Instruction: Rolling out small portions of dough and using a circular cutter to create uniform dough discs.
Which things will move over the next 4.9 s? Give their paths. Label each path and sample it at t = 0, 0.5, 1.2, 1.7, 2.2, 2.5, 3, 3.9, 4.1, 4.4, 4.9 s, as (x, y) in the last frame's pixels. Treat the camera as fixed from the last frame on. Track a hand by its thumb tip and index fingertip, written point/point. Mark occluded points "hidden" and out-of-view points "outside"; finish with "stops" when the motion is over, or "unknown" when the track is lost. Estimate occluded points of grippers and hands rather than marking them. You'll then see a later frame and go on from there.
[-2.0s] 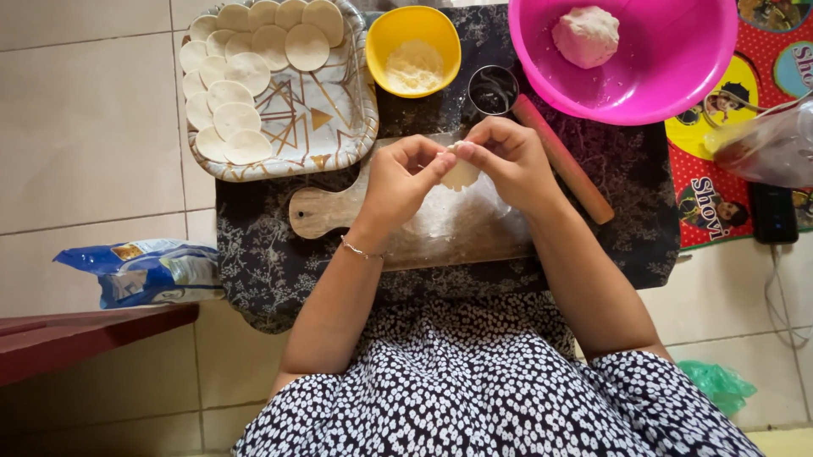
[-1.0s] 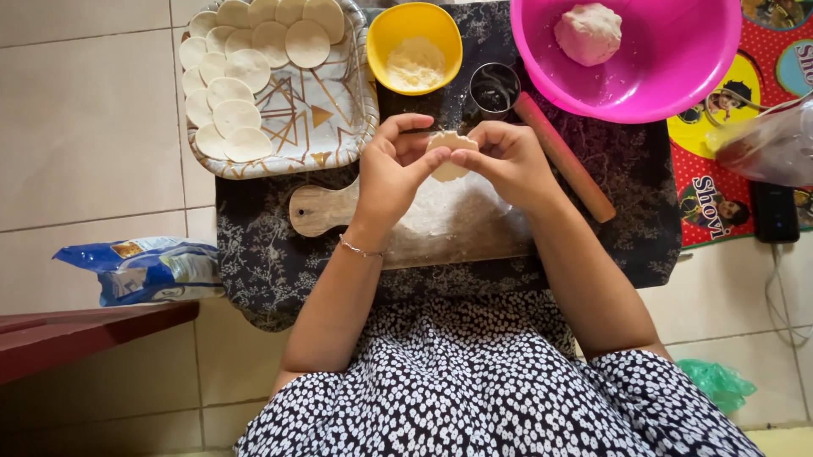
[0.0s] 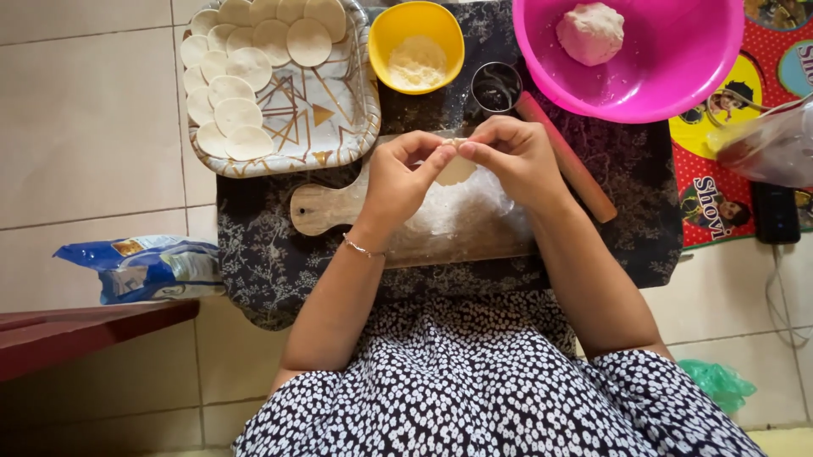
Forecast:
small flattened piece of dough: (456, 164) (459, 165) (463, 158) (463, 147) (469, 151) (469, 150) (457, 150) (459, 152) (462, 160) (451, 155) (452, 156)
left hand: (455, 152)/(451, 146) (457, 159)/(454, 158) (453, 155)/(452, 154) (450, 154)/(449, 153) (462, 167)/(457, 168) (460, 164)/(454, 160) (443, 146)/(440, 139) (443, 148)/(441, 143) (449, 151)/(446, 145) (442, 141)/(439, 135) (448, 144)/(444, 133)
right hand: (457, 153)/(463, 151) (455, 144)/(458, 143) (453, 151)/(464, 148) (451, 150)/(462, 153) (458, 148)/(468, 149) (456, 149)/(468, 150) (461, 137)/(462, 142) (451, 152)/(455, 147) (451, 153)/(456, 148) (453, 150)/(458, 140) (453, 145)/(456, 138)

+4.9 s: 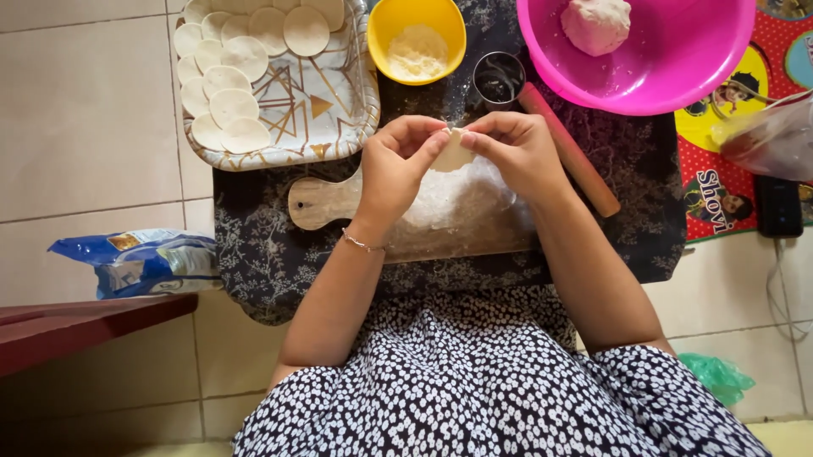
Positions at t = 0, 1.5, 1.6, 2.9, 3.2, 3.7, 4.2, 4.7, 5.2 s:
small flattened piece of dough: (452, 150) (453, 155) (450, 158) (460, 147) (456, 159) (449, 177) (444, 185) (440, 177) (418, 201)
wooden rolling pin: (569, 150) (569, 150) (569, 150) (569, 150) (569, 150) (570, 141) (585, 168) (582, 162) (475, 171)
left hand: (449, 138)/(444, 126) (454, 149)/(450, 137) (447, 149)/(445, 144) (456, 154)/(449, 133) (454, 181)/(449, 170) (478, 241)/(446, 189) (438, 204)/(436, 155) (432, 194)/(431, 183) (429, 241)/(417, 222)
right hand: (454, 139)/(456, 131) (454, 141)/(455, 135) (452, 143)/(453, 137) (455, 149)/(458, 141) (536, 153)/(547, 125) (574, 175)/(592, 152) (604, 201)/(616, 183) (601, 205)/(610, 182) (511, 203)/(512, 176)

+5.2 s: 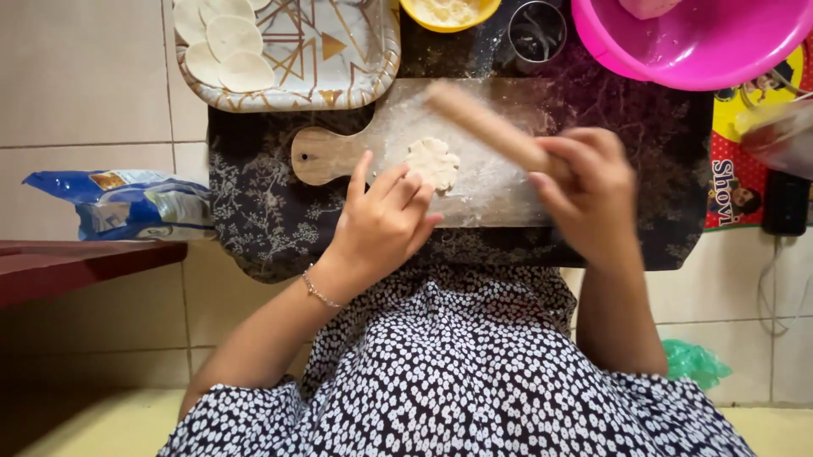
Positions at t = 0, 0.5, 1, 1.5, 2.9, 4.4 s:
wooden rolling pin: (502, 136) (439, 158) (436, 168) (434, 177) (440, 187) (439, 149)
left hand: (441, 208)/(430, 187) (409, 112)/(371, 45) (401, 139)/(367, 76) (402, 152)/(369, 94) (402, 181)/(373, 115) (370, 128)/(351, 46)
right hand: (533, 176)/(539, 146) (489, 151)/(480, 121) (480, 139)/(495, 90) (474, 156)/(496, 105) (475, 175)/(498, 122) (496, 107)/(499, 44)

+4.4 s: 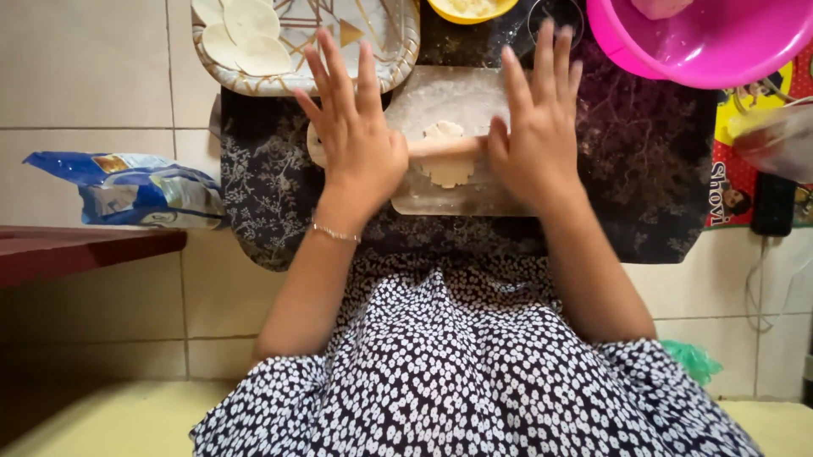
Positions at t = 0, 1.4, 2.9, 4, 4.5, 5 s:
wooden rolling pin: (446, 146) (443, 131) (444, 143) (447, 151) (439, 124) (429, 108)
left hand: (377, 125)/(365, 42) (418, 61)/outside (412, 93)/(372, 30) (426, 117)/(393, 56) (404, 44)/outside (395, 130)/(381, 108)
right hand: (501, 109)/(507, 47) (466, 59)/outside (466, 87)/(495, 24) (468, 110)/(493, 45) (460, 43)/outside (480, 116)/(471, 85)

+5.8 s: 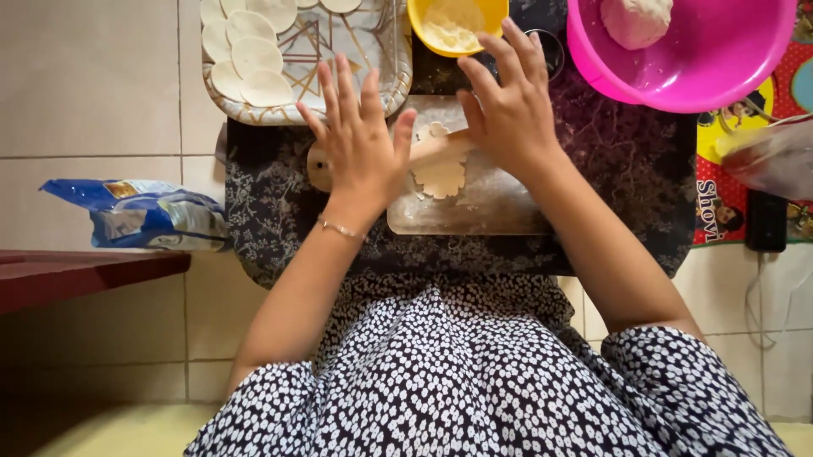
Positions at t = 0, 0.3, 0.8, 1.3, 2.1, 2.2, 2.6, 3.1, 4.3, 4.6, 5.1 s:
small flattened piece of dough: (440, 164) (440, 164) (440, 164) (440, 164) (440, 164) (440, 164) (440, 164) (455, 169) (451, 190) (492, 144) (435, 176)
wooden rolling pin: (438, 145) (434, 136) (436, 153) (437, 150) (441, 204) (441, 192) (533, 120) stops
left hand: (407, 104)/(366, 62) (401, 77)/(356, 23) (408, 112)/(371, 55) (409, 117)/(374, 59) (413, 198)/(392, 144) (390, 169)/(374, 124) (453, 195)/(413, 163) (426, 165)/(416, 143) (425, 165)/(434, 147) (468, 134)/(476, 130) (393, 194)/(404, 182)
right hand: (465, 85)/(465, 59) (461, 66)/(469, 15) (460, 105)/(478, 50) (459, 115)/(488, 61) (465, 212)/(478, 181) (477, 203)/(492, 179) (548, 153)/(569, 133) (550, 148)/(573, 132) (552, 147)/(574, 131) (559, 152)/(578, 132) (552, 147)/(574, 131)

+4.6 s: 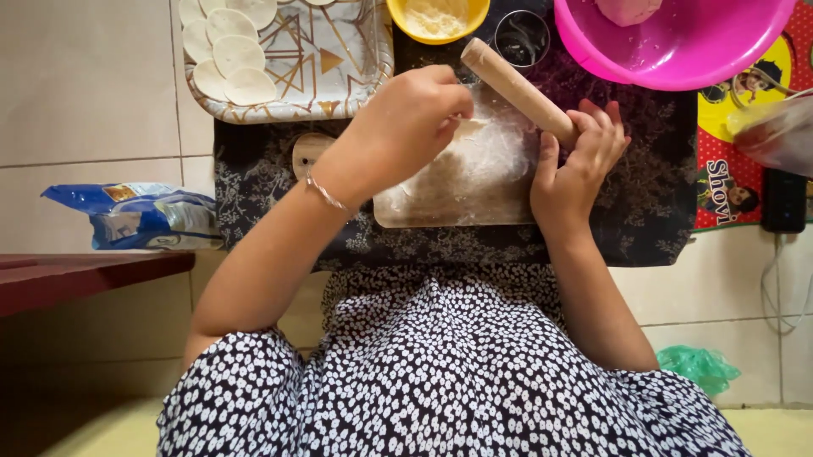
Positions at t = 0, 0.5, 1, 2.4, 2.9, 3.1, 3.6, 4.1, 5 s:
small flattened piece of dough: (464, 129) (415, 166) (398, 160) stops
wooden rolling pin: (527, 100) (525, 103) (408, 164) (417, 151) (420, 177) (421, 172) (416, 140) (424, 179) (418, 140)
left hand: (451, 121)/(458, 117) (381, 186)/(391, 174) (366, 126)/(349, 88) (385, 90)/(339, 39) (398, 155)/(358, 100) (396, 139)/(352, 83) (384, 68)/(331, 19) (402, 159)/(363, 103) (382, 83)/(331, 34)
right hand: (547, 137)/(565, 115) (540, 132)/(563, 114) (441, 175)/(451, 150) (436, 98)/(451, 35) (441, 155)/(458, 95) (441, 135)/(463, 76) (437, 68)/(457, 7) (447, 157)/(472, 97) (436, 79)/(465, 18)

